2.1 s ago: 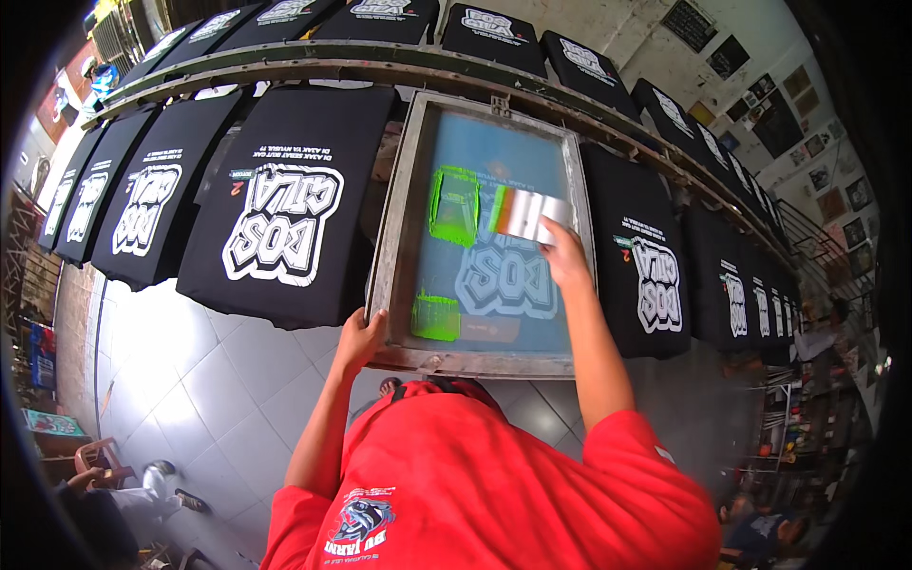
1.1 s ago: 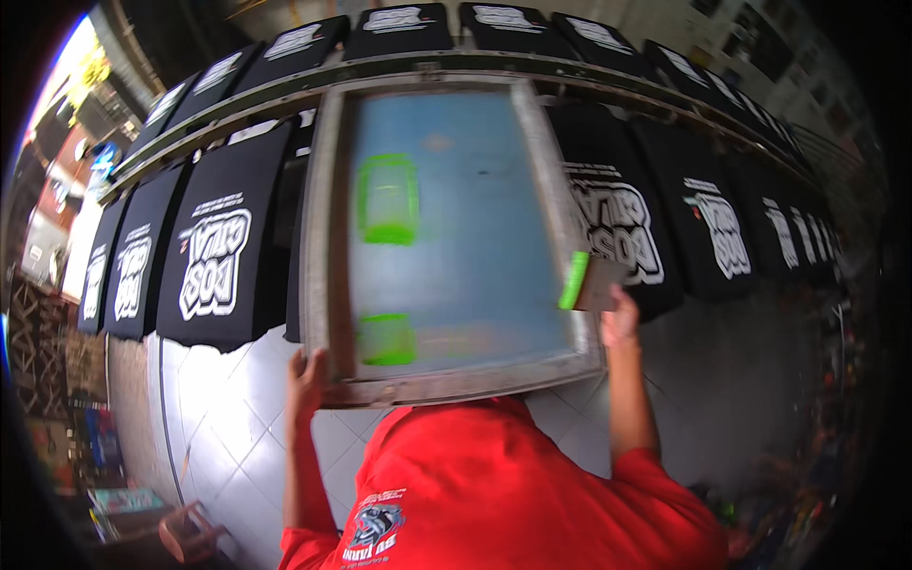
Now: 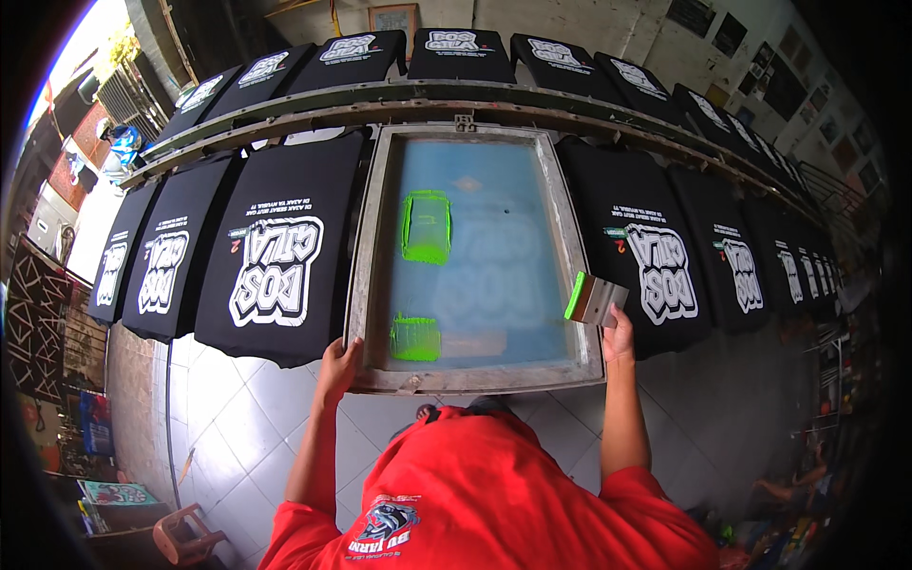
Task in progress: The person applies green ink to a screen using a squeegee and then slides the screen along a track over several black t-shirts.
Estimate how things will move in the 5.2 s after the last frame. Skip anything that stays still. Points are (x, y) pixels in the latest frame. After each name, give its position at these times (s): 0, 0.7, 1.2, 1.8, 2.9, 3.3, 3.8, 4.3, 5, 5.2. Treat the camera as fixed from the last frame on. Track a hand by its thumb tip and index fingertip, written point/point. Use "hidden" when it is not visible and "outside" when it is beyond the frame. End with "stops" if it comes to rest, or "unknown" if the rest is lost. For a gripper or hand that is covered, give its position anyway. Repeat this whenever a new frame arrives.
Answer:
metal-framed printing screen: (475, 254) (472, 250) (470, 252) (461, 248) stops
squeegee with green-inked blade: (596, 301) (598, 303) (578, 259) (430, 195) (433, 196) (427, 215) (433, 253) (429, 254) (430, 245) (432, 203)
left hand: (359, 338)/(358, 350) (362, 338)/(363, 346) (369, 339)/(371, 346) (376, 340)/(379, 347) stops
right hand: (614, 305)/(600, 296) (616, 307)/(607, 293) (596, 265)/(591, 252) (435, 202)/(441, 189) (446, 202)/(445, 191) (439, 218)/(440, 214) (447, 259)/(439, 245) (442, 262)/(435, 250) (443, 253)/(438, 241) (442, 210)/(441, 197)

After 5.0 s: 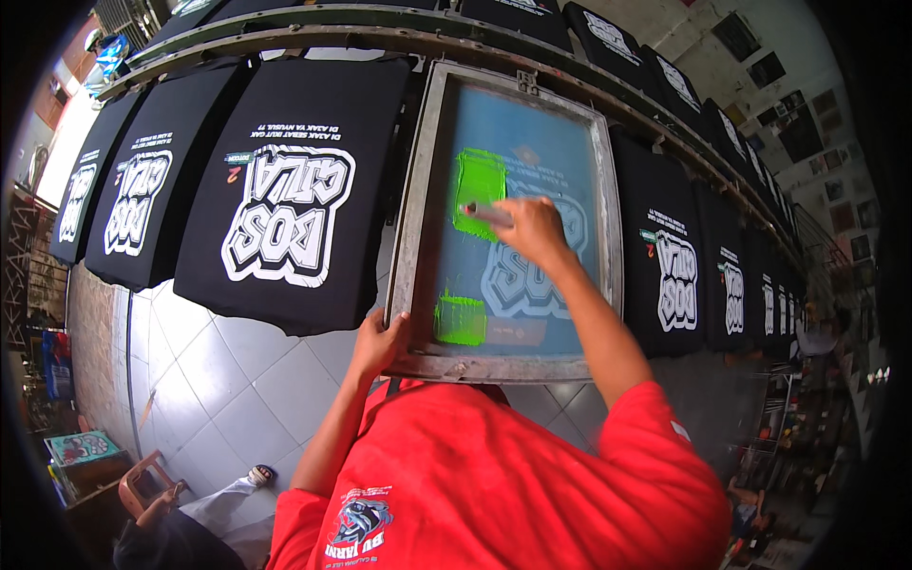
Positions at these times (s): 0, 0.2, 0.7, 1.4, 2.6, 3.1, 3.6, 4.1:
metal-framed printing screen: (513, 221) (517, 223) (517, 225) (526, 228) (243, 209) (259, 195) (268, 194) (279, 193)
squeegee with green-inked blade: (487, 214) (495, 166) (501, 210) (640, 294) (386, 276) (414, 263) (430, 266) (427, 264)
left hand: (404, 313)/(400, 322) (406, 311)/(402, 322) (407, 308)/(400, 325) (394, 303)/(386, 316) (158, 272)/(161, 284) (173, 264)/(180, 272) (182, 267)/(188, 277) (190, 268)/(195, 277)
right hand: (501, 226)/(497, 211) (504, 176)/(506, 162) (515, 223)/(516, 210) (657, 299)/(648, 286) (398, 284)/(398, 265) (426, 271)/(429, 252) (441, 274)/(442, 256) (438, 273)/(443, 256)

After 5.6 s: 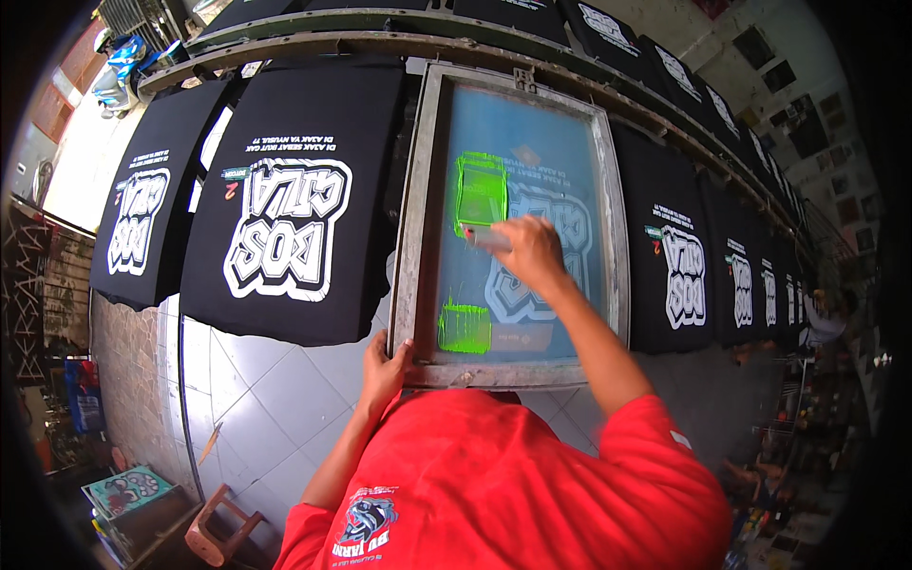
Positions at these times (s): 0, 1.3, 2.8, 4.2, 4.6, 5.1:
metal-framed printing screen: (514, 225) (518, 224) (528, 235) (270, 222) (265, 214) (272, 209)
squeegee with green-inked blade: (487, 238) (494, 189) (632, 298) (392, 279) (399, 276) (411, 279)
left hand: (409, 340)/(403, 339) (410, 339)/(404, 339) (390, 311)/(386, 336) (173, 297)/(175, 316) (178, 286)/(183, 303) (184, 281)/(185, 301)
right hand: (495, 248)/(496, 227) (504, 204)/(507, 190) (652, 309)/(637, 296) (411, 290)/(409, 277) (418, 287)/(415, 269) (430, 290)/(429, 272)

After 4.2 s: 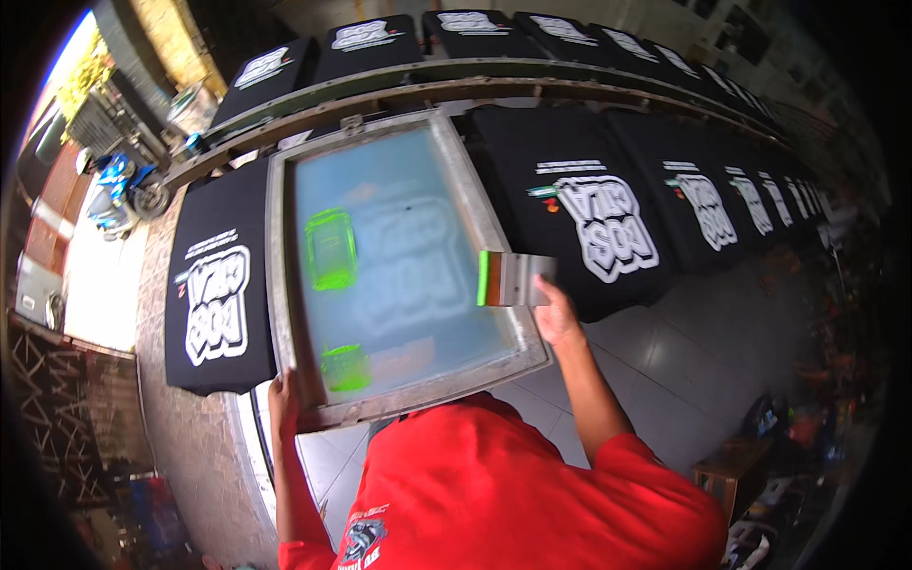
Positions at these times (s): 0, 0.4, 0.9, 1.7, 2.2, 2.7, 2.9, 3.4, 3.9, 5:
metal-framed printing screen: (392, 264) (386, 257) (391, 251) (387, 254) (382, 257) (379, 256) (381, 254) (377, 253) (375, 248) (365, 250)
squeegee with green-inked blade: (516, 279) (524, 273) (531, 273) (525, 279) (552, 283) (430, 236) (344, 206) (333, 196) (337, 229) (339, 219)
left hand: (288, 368)/(295, 387) (293, 356)/(301, 372) (299, 349)/(303, 369) (300, 343)/(304, 360) (310, 371)/(315, 383) (310, 371)/(313, 382) (309, 373)/(312, 383) stops
right hand: (538, 279)/(526, 275) (546, 273)/(531, 265) (553, 273)/(541, 265) (546, 279)/(536, 271) (574, 292)/(571, 274) (439, 235)/(443, 224) (348, 214)/(359, 197) (338, 204)/(341, 190) (347, 223)/(340, 215) (349, 226)/(347, 214)

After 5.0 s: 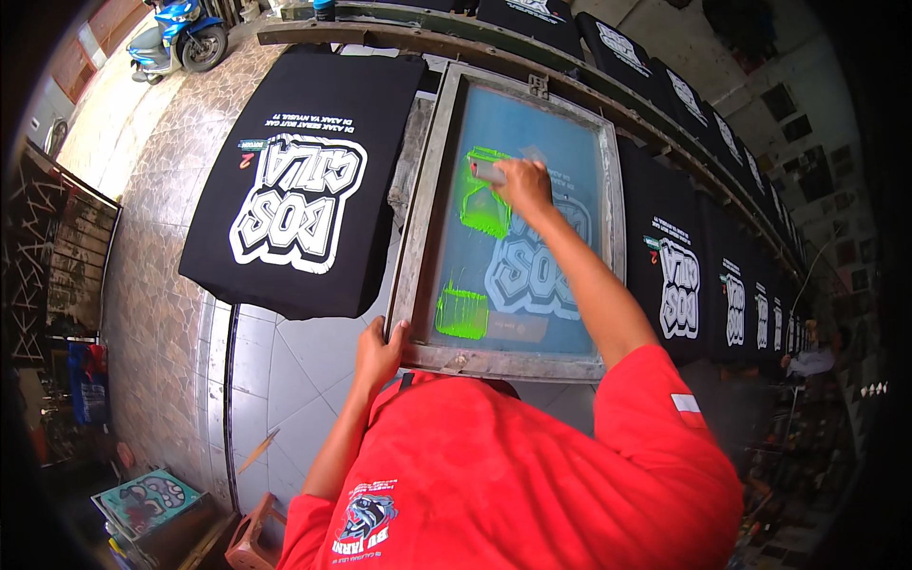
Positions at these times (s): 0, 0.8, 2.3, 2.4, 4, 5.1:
metal-framed printing screen: (516, 221) (515, 220) (522, 222) (523, 224) (275, 202) (276, 184)
squeegee with green-inked blade: (487, 172) (486, 222) (546, 198) (552, 200) (413, 284) (417, 251)
left hand: (402, 321)/(386, 339) (401, 322)/(389, 337) (402, 316)/(389, 325) (403, 314)/(389, 323) (171, 274)/(169, 286) (185, 255)/(184, 268)
right hand: (495, 185)/(499, 172) (501, 230)/(497, 215) (552, 205)/(552, 201) (561, 208)/(559, 205) (433, 299)/(429, 281) (430, 261)/(431, 247)

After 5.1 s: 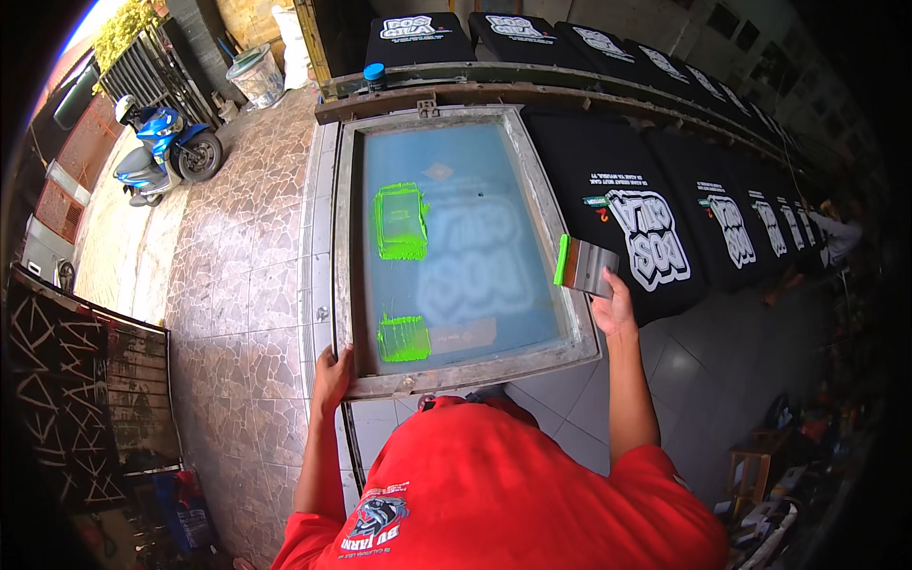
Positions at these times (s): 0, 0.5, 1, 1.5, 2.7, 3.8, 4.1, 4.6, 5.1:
squeegee with green-inked blade: (587, 266) (593, 261) (517, 207) (407, 185) (408, 223) (407, 247) (444, 215) (547, 241) (402, 185)
left hand: (348, 344)/(348, 358) (356, 341)/(354, 354) (355, 359)/(338, 351) (362, 355)/(346, 348) (363, 356)/(347, 348) (361, 357)/(347, 349) (364, 354)/(350, 345) (355, 346)/(354, 347) (361, 344)/(361, 349)
right hand: (606, 269)/(593, 261) (610, 266)/(598, 258) (539, 204)/(529, 203) (415, 189)/(422, 179) (416, 232)/(415, 218) (419, 254)/(414, 241) (450, 220)/(456, 214) (564, 242)/(556, 241) (406, 196)/(414, 184)

